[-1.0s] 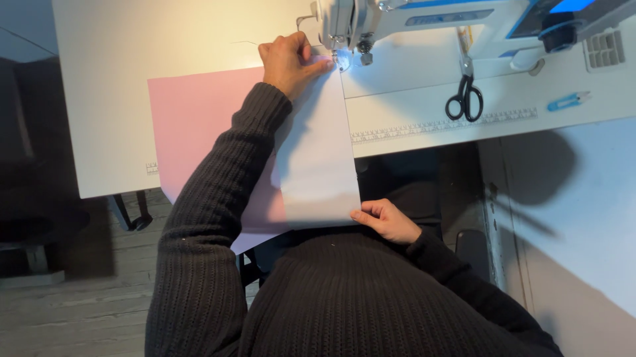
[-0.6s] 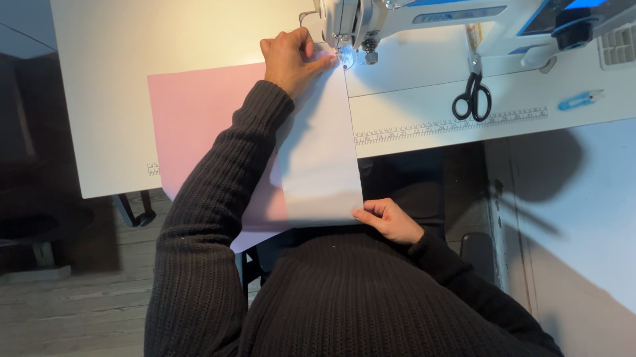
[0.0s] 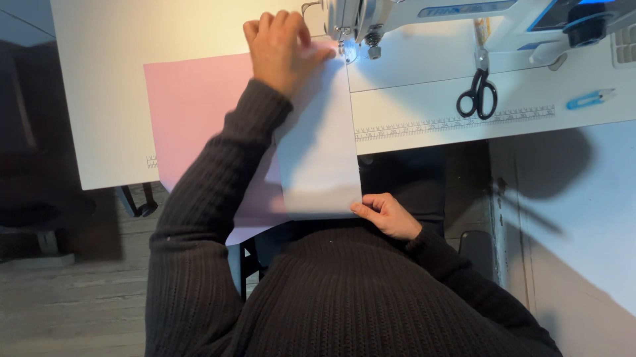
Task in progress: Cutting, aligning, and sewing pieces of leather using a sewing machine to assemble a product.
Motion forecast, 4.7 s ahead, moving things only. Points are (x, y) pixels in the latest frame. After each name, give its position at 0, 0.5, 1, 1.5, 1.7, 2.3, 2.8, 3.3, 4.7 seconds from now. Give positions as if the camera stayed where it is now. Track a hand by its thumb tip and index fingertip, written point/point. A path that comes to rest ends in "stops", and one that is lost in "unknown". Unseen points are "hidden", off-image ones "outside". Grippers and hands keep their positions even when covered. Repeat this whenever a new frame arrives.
pink and white layered leather panel: (255, 137) (248, 141) (249, 134) (252, 133) (251, 133) (250, 127) (249, 116) (247, 108) (245, 89)
sewing machine reverse lever: (545, 55) (534, 55) (525, 56) (527, 55) (535, 48) stops
left hand: (331, 56)/(304, 49) (543, 133)/(553, 55) (535, 143)/(516, 65) (529, 137)/(522, 64) (532, 151)/(538, 72) (279, 149)/(255, 107) (278, 145)/(254, 105) (276, 138)/(251, 96) (274, 118)/(247, 74)
right hand: (354, 208)/(351, 216) (351, 206)/(348, 213) (357, 204)/(352, 188) (359, 206)/(351, 199) (358, 207)/(350, 206) (350, 194)/(342, 197) (350, 183)/(341, 186) (351, 176)/(345, 182) (355, 168)/(364, 180)

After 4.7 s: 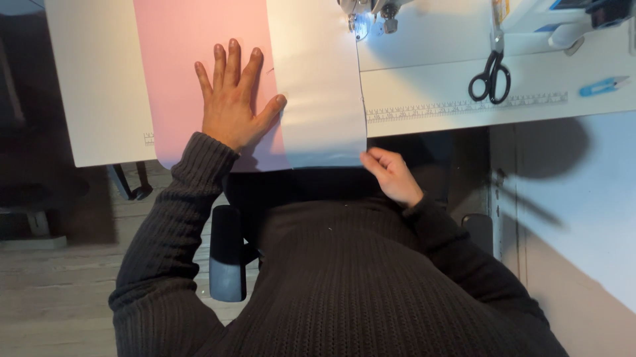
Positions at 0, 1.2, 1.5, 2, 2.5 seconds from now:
pink and white layered leather panel: (252, 67) (261, 80) stops
left hand: (282, 100)/(255, 51) (286, 122)/(272, 61) (288, 136)/(292, 93) (288, 145)/(290, 89) (323, 90)/(304, 45)
right hand: (363, 158)/(371, 171) (359, 178)/(356, 174) (358, 179)/(358, 176) (359, 177)/(357, 175) (364, 176)/(361, 174)

